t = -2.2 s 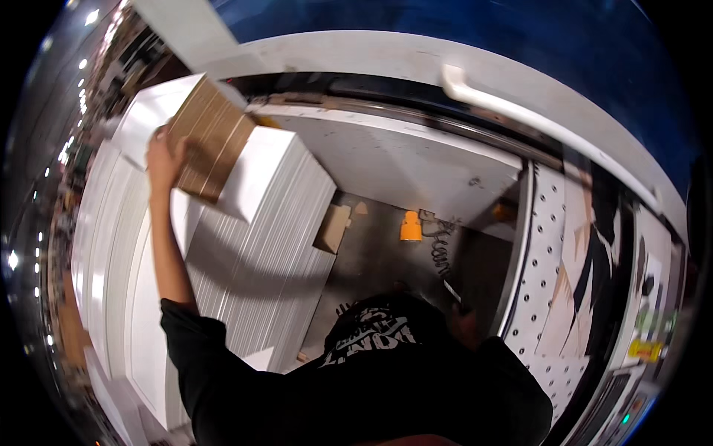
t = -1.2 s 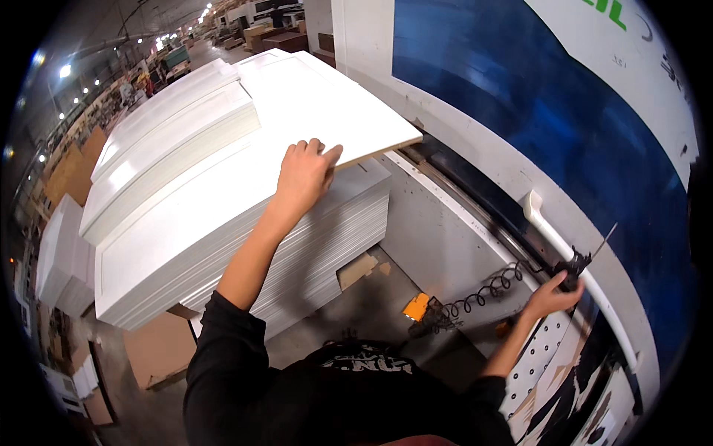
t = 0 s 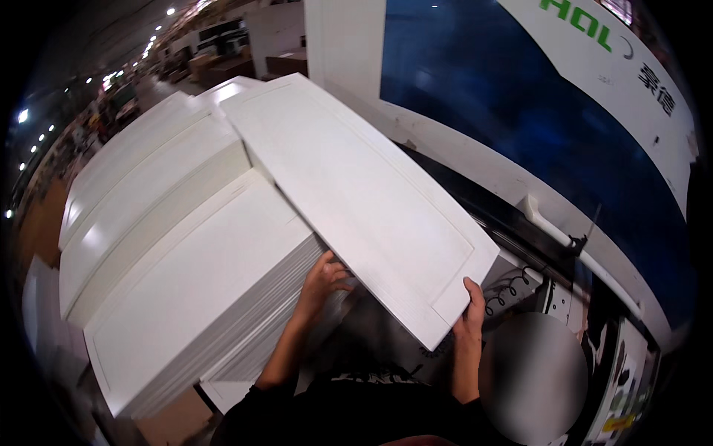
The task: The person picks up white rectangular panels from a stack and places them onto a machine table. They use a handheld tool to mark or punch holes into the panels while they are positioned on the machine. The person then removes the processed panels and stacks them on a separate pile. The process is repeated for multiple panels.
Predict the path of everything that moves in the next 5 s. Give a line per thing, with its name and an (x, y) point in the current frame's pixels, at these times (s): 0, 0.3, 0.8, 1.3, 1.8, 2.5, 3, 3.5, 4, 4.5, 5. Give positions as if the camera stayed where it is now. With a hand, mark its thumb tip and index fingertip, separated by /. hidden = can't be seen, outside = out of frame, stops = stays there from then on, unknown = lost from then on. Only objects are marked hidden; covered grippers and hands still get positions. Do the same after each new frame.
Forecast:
long white door panel: (362, 195) (401, 237) (499, 365) (505, 432) (566, 402) (582, 367) (589, 367) (594, 377) (592, 378) (593, 372) (592, 367)
left hand: (328, 261)/(343, 251) (315, 254)/(334, 246) (407, 354)/(415, 344) (457, 424)/(457, 419) (544, 371)/(530, 369) (555, 351)/(559, 321) (565, 339)/(567, 310) (569, 332)/(571, 306) (568, 332)/(570, 307) unknown
right hand: (466, 280)/(461, 266) (490, 339)/(489, 327) outside outside outside (508, 439)/outside (531, 425)/(536, 438) (524, 418)/(544, 427) (520, 419)/(535, 429) (532, 423)/(540, 434) (533, 424)/(540, 435)

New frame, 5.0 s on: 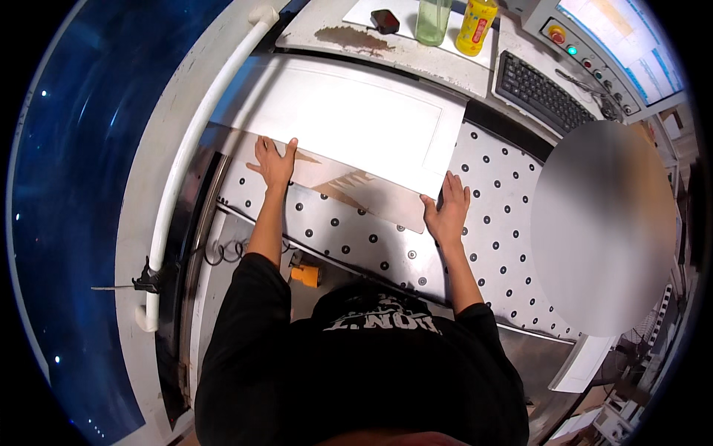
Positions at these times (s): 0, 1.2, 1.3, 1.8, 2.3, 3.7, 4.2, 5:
long white door panel: (343, 120) (370, 140) (370, 140) (370, 140) hidden hidden hidden hidden
left hand: (298, 142)/(265, 140) (298, 146)/(277, 133) (303, 160)/(283, 146) (513, 366)/(532, 351) (556, 381)/(567, 377) (610, 413)/(613, 410) (599, 380)/(598, 376) (615, 372)/(614, 372)
right hand: (425, 198)/(448, 178) (435, 323)/(449, 314) (449, 340)/(458, 334) (473, 389)/(478, 384) (475, 417)/(471, 415) (536, 423)/(532, 421) (558, 408)/(555, 407) (587, 410)/(585, 409)

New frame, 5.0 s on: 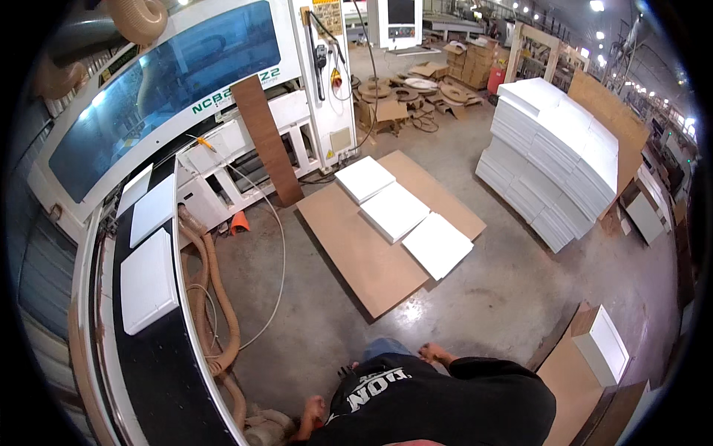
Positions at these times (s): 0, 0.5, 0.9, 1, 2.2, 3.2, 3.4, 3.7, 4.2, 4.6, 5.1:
yellow air blow gun: (205, 143) (205, 143) (205, 143) (205, 143) (194, 144) (179, 147) (195, 150) (186, 147) stops
left hand: (331, 401)/(333, 399) (272, 319)/(273, 318) (244, 263)/(244, 259) (245, 245)/(248, 241) (157, 220)/(147, 224) (134, 227)/(128, 231) (135, 225)/(129, 231) (136, 225)/(128, 231) (134, 224)/(128, 230) (135, 225)/(130, 232) (135, 216)/(129, 219)
right hand: (423, 351)/(424, 352) (348, 300)/(350, 300) (300, 234)/(302, 239) (307, 232)/(306, 237) (199, 149)/(201, 145) (181, 152)/(182, 149) (196, 152)/(196, 148) (175, 158)/(174, 154) (144, 186)/(146, 188) (143, 182)/(144, 186) (142, 189)/(139, 194)

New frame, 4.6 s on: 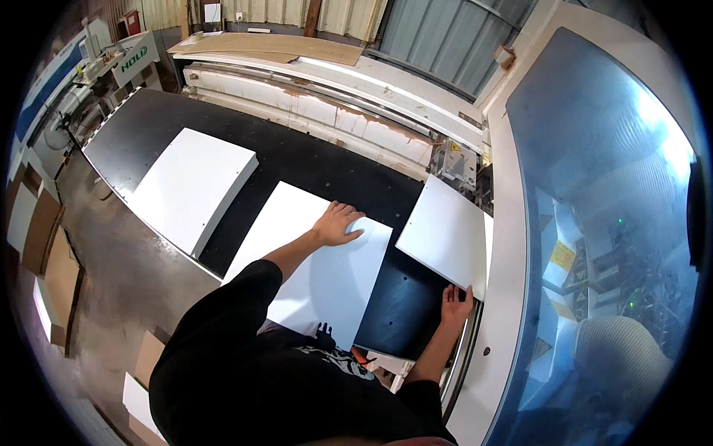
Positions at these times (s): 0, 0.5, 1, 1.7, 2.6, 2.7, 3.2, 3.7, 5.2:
white square panel: (446, 234) (430, 239) (270, 204) (193, 187) (197, 180) stops
white square panel: (314, 265) (314, 265) (314, 265) (314, 265) (314, 265) (315, 261) (360, 255) (447, 245) (456, 242)
left hand: (360, 233)/(361, 216) (318, 241)/(321, 223) (237, 241)/(233, 223) (241, 243)/(231, 209) (261, 263)/(260, 238) (264, 264)/(264, 240) (313, 256)/(315, 233) (393, 263)/(403, 238) (417, 274)/(420, 247)
right hand: (469, 288)/(463, 286) (440, 282)/(441, 271) (327, 260)/(324, 248) (288, 290)/(280, 282) (325, 287)/(320, 281) (325, 289)/(321, 281) (377, 309)/(394, 297) (411, 288)/(432, 277) (443, 284)/(468, 282)

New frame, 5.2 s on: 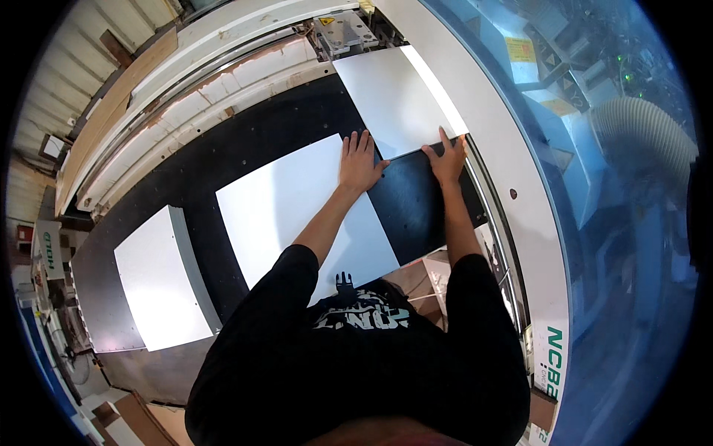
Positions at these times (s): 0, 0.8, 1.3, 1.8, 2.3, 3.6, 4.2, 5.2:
yellow air blow gun: (488, 293) (488, 293) (488, 293) (488, 293) (488, 293) (462, 270) (440, 341) (437, 321)
white square panel: (399, 101) (402, 102) (401, 101) (398, 101) (439, 91) stops
left hand: (388, 160)/(370, 135) (392, 161)/(373, 135) (389, 162)/(372, 135) (385, 161)/(370, 137) (358, 244)/(353, 214) (352, 263)/(352, 245) stops
right hand: (420, 147)/(441, 127) (411, 151)/(439, 130) (408, 151)/(437, 131) (405, 150)/(434, 131) (409, 166)/(426, 156) (459, 261)/(460, 259) (436, 341)/(439, 338) (435, 323)/(433, 312)

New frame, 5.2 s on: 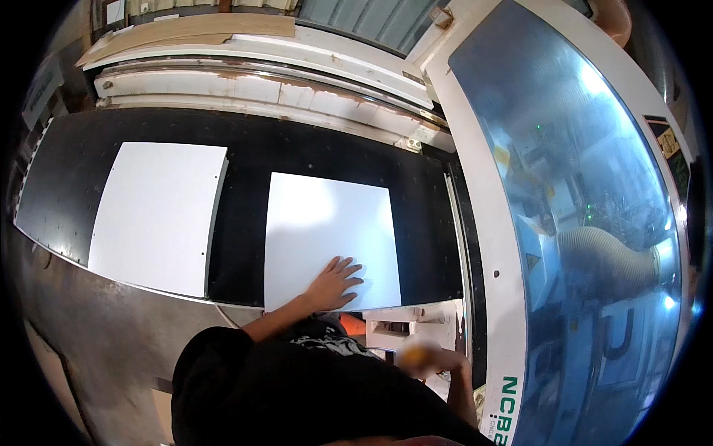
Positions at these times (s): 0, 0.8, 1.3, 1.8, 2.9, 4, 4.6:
yellow air blow gun: (414, 359) (436, 355) (423, 341) (417, 359) (452, 329) hidden hidden
white square panel: (457, 194) (457, 194) (457, 194) (457, 194) (457, 194) (422, 187) (421, 181)
left hand: (353, 293)/(358, 280) (353, 293)/(359, 280) (354, 293)/(360, 280) (352, 294)/(359, 280) (351, 277)/(357, 263) (308, 261)/(308, 238) (288, 262)/(280, 242)
right hand: (407, 364)/(402, 358) (432, 373)/(418, 364) (413, 353)/(416, 353) (408, 367)/(412, 367) (448, 328)/(445, 331) (442, 230)/(437, 234) (466, 216)/(453, 210)

